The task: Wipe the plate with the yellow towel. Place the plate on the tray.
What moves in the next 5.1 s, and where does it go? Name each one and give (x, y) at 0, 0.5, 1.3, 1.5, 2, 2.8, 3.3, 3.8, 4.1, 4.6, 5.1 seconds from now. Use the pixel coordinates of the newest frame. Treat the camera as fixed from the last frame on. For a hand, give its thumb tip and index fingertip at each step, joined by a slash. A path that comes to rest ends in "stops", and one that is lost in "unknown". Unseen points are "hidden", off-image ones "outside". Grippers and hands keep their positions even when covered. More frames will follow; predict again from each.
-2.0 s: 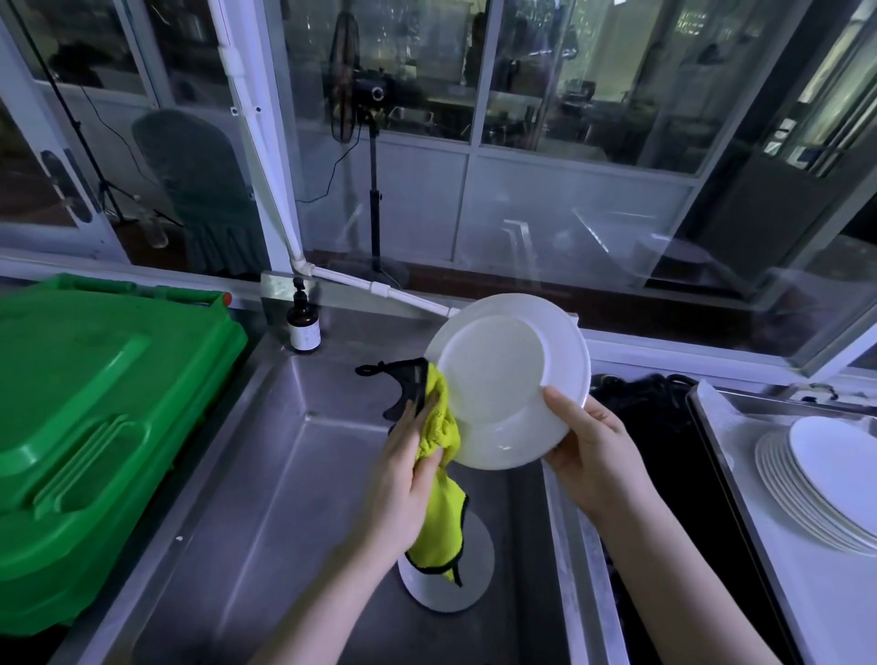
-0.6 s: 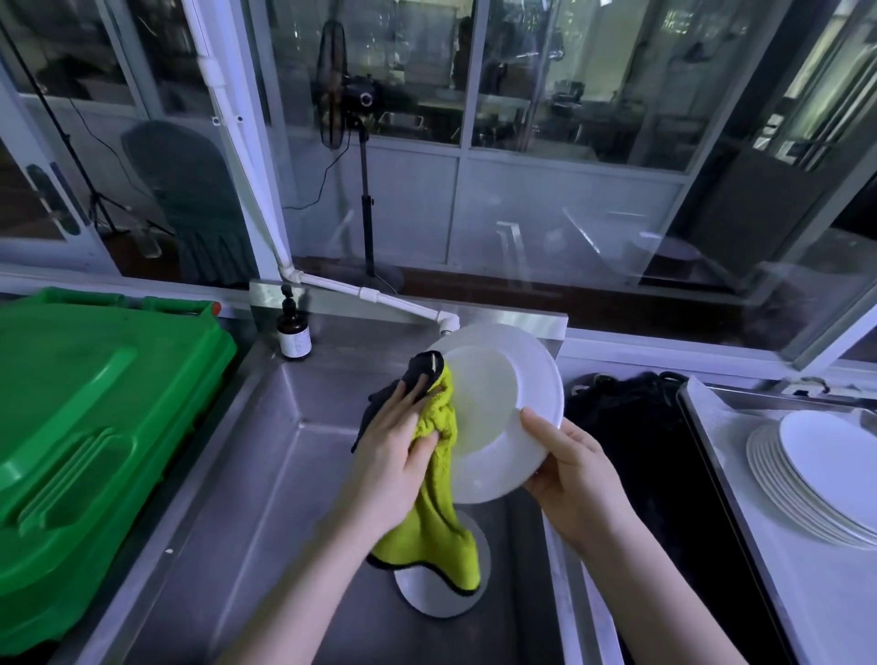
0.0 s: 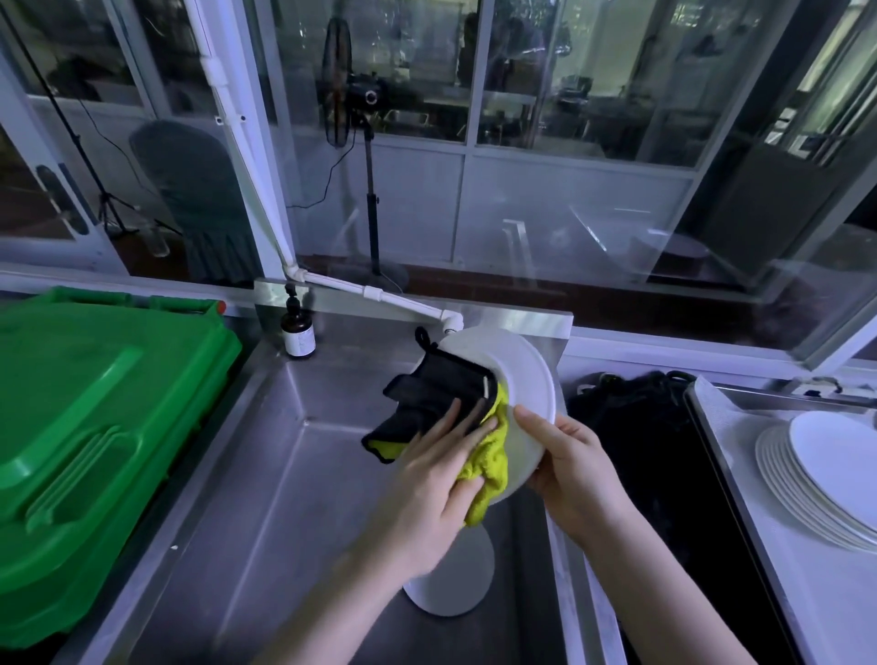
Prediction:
white round plate: (480, 415) (485, 421) (525, 457) (570, 475) (631, 544) (775, 540) outside (833, 480) (831, 480) (828, 480) (842, 471)
yellow towel with black trim: (447, 422) (453, 421) (476, 502) (462, 499) (565, 656) (687, 624) (830, 572) (811, 546) (798, 544) (802, 556) (780, 559)
left hand: (475, 464)/(497, 404) (489, 458)/(508, 405) (495, 438)/(501, 389) (464, 445)/(467, 456) (568, 481)/(603, 534) (732, 521)/(738, 515) outside (814, 475)/(828, 438) (807, 471)/(802, 436) (826, 486)/(796, 449) (758, 467)/(768, 464)
right hand: (518, 412)/(498, 414) (526, 415)/(503, 416) (572, 465)/(546, 465) (644, 494)/(613, 497) (714, 663)/(685, 604) outside outside outside outside outside (856, 503)/(848, 492)

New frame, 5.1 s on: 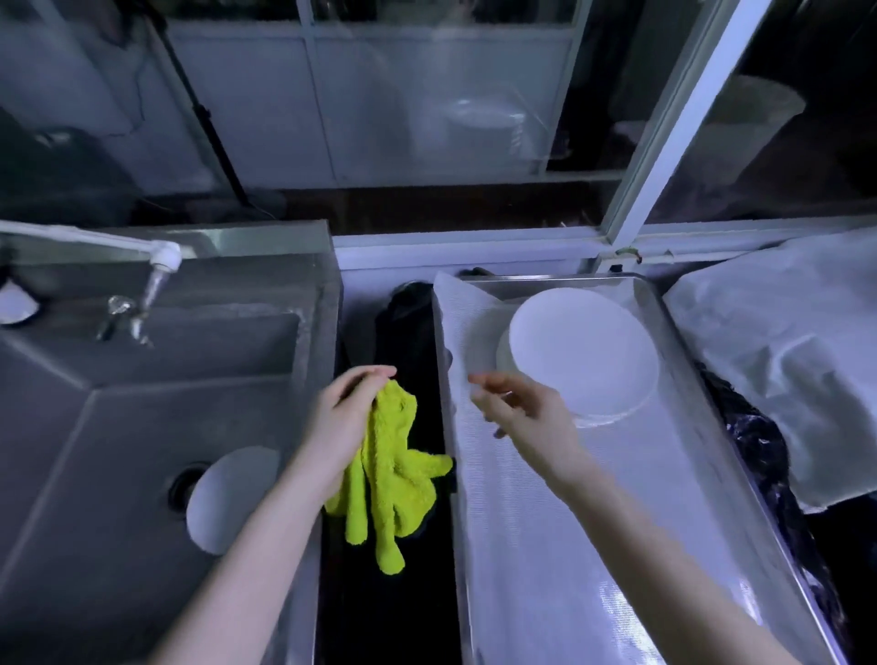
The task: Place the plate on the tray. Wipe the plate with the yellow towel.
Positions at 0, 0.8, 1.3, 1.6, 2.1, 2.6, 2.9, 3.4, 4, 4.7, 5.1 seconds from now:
white round plate: (236, 499) (236, 499) (236, 499) (236, 500) (225, 496) (168, 466) (109, 457) outside outside outside outside
yellow towel with black trim: (386, 469) (66, 542) (136, 546) (153, 545) (142, 541) (77, 512) (50, 444) outside outside outside outside
left hand: (383, 372)/(398, 367) (80, 516)/(93, 501) (143, 523)/(156, 508) (160, 529)/(179, 511) (147, 528)/(167, 517) (80, 508)/(87, 481) (39, 479)/(37, 418) outside/(23, 424) outside outside outside
right hand: (474, 394)/(469, 383) (71, 526)/(75, 505) (242, 494)/(267, 486) (256, 505)/(273, 495) (246, 501)/(271, 473) (195, 475)/(195, 439) (139, 475)/(136, 430) (36, 473)/(7, 419) (10, 452)/outside outside (11, 345)/outside

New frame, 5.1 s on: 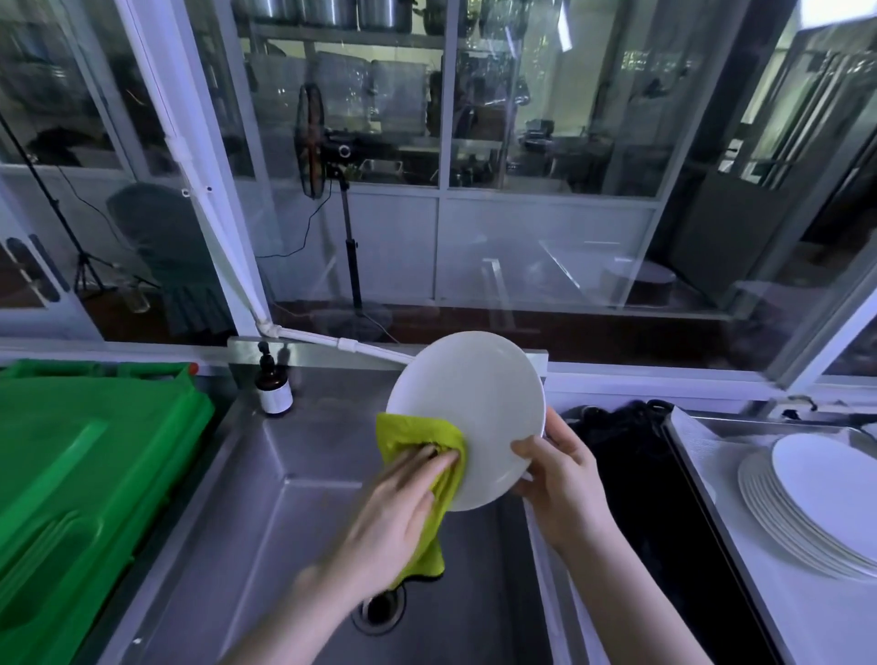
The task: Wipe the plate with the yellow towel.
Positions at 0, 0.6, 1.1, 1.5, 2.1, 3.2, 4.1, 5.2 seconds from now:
white round plate: (466, 421) (467, 440) (445, 485) (482, 429) (455, 538) (453, 511) (459, 528) (466, 537)
yellow towel with black trim: (422, 480) (403, 473) (412, 465) (440, 491) (435, 530) (422, 535) (420, 551) (418, 541)
left hand: (428, 490)/(454, 451) (417, 440)/(430, 393) (468, 433)/(485, 383) (455, 520)/(477, 468) (465, 496)/(453, 408) (388, 477)/(388, 469) (393, 489)/(383, 473) (429, 475)/(420, 437)
right hand: (510, 453)/(502, 402) (512, 472)/(501, 412) (490, 506)/(473, 451) (532, 466)/(522, 406) (517, 512)/(478, 455) (514, 483)/(485, 439) (514, 469)/(497, 462) (483, 455)/(513, 477)

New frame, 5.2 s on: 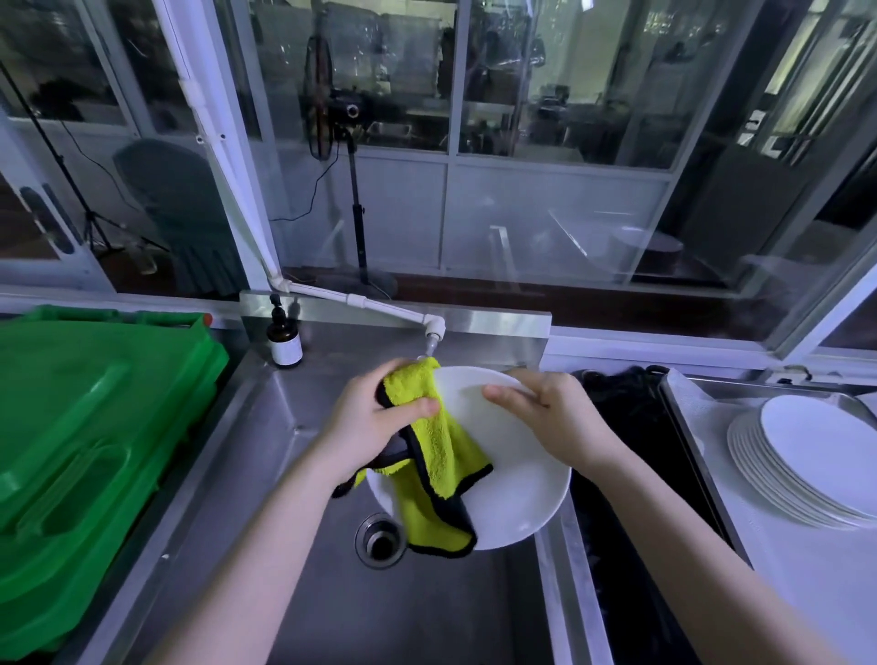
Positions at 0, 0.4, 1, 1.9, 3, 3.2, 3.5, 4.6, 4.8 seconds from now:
white round plate: (469, 458) (469, 458) (445, 432) (436, 448) (453, 433) (444, 423) (448, 468) (425, 421) (402, 418)
yellow towel with black trim: (425, 459) (412, 470) (408, 458) (399, 470) (420, 462) (414, 463) (407, 466) (406, 470) (379, 471)
left hand: (436, 403)/(428, 369) (427, 419)/(416, 384) (388, 399)/(377, 390) (384, 404)/(377, 387) (396, 402)/(388, 393) (378, 399)/(376, 400) (430, 411)/(425, 379) (374, 438)/(376, 432) (345, 424)/(347, 420)
right hand: (487, 386)/(513, 409) (489, 385)/(519, 410) (507, 379)/(504, 374) (487, 379)/(489, 402) (494, 363)/(535, 398) (503, 379)/(509, 417) (452, 389)/(500, 405) (501, 387)/(483, 408) (467, 417)/(469, 374)

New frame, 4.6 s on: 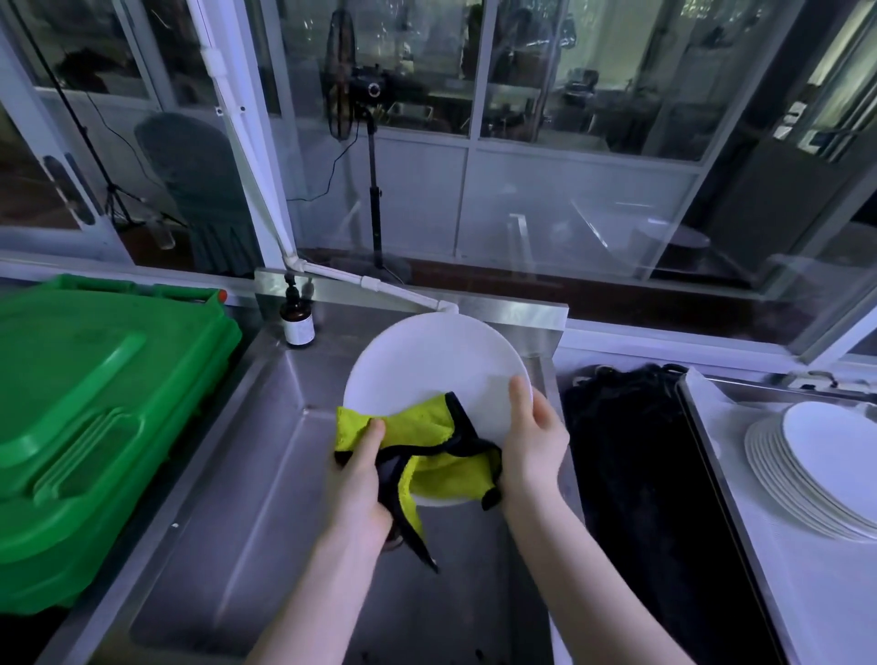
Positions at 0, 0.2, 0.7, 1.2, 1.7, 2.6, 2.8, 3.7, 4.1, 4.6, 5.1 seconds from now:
white round plate: (437, 409) (413, 403) (426, 419) (442, 429) (454, 431) (481, 400) (479, 380) (464, 398) (486, 392) (454, 424) (472, 414)
yellow towel with black trim: (415, 457) (389, 456) (363, 443) (369, 373) (435, 380) (410, 460) (424, 485) (438, 421) (428, 459) (439, 387) (434, 427)
left hand: (384, 422)/(386, 416) (356, 407)/(358, 403) (346, 373)/(360, 384) (377, 349)/(363, 320) (466, 412)/(473, 365) (423, 470)/(416, 429) (407, 454)/(399, 411) (477, 472)/(501, 420) (420, 438)/(426, 399) (447, 384)/(471, 343) (448, 447)/(467, 407)
right hand: (516, 377)/(497, 398) (481, 406)/(484, 362) (487, 443)/(445, 431) (457, 433)/(462, 385) (468, 420)/(469, 373) (516, 389)/(527, 346) (517, 377)/(524, 336) (495, 388)/(495, 365) (522, 387)/(525, 358) (478, 412)/(473, 378) (493, 404)/(496, 374)

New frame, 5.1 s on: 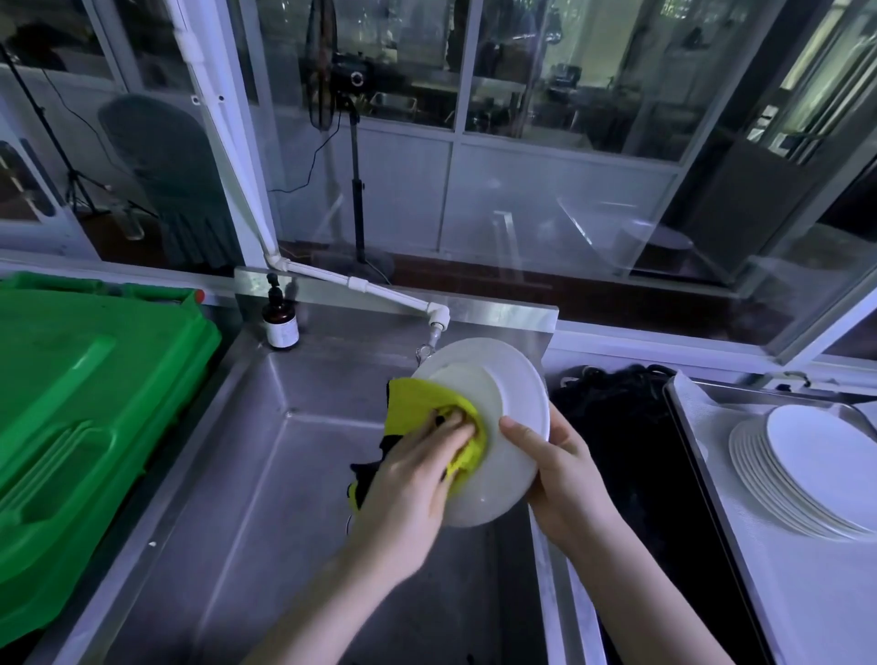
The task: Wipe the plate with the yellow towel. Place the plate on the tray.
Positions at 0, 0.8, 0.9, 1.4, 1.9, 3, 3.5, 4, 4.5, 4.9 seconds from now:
white round plate: (474, 432) (482, 449) (487, 453) (499, 470) (607, 510) outside (841, 465) (839, 470) (830, 471) (846, 465)
yellow towel with black trim: (423, 432) (431, 493) (429, 497) (418, 550) (418, 550) (418, 550) (418, 550) (418, 550) (418, 550) hidden
stack of white plates: (809, 476) (809, 476) (809, 476) (809, 476) (809, 476) (809, 476) (809, 476) (809, 476) (814, 480) (830, 474)
left hand: (448, 465)/(468, 423) (436, 457)/(455, 407) (423, 471)/(441, 423) (438, 434)/(446, 445) (540, 484)/(538, 454) (824, 489)/(834, 457) (777, 448)/(783, 421) (780, 452)/(766, 413) (793, 444)/(781, 422) (805, 434)/(797, 415)
right hand: (496, 422)/(497, 389) (504, 443)/(500, 413) (510, 446)/(507, 416) (509, 494)/(508, 444) (623, 580)/(584, 521) outside outside outside (873, 486)/(870, 486) outside

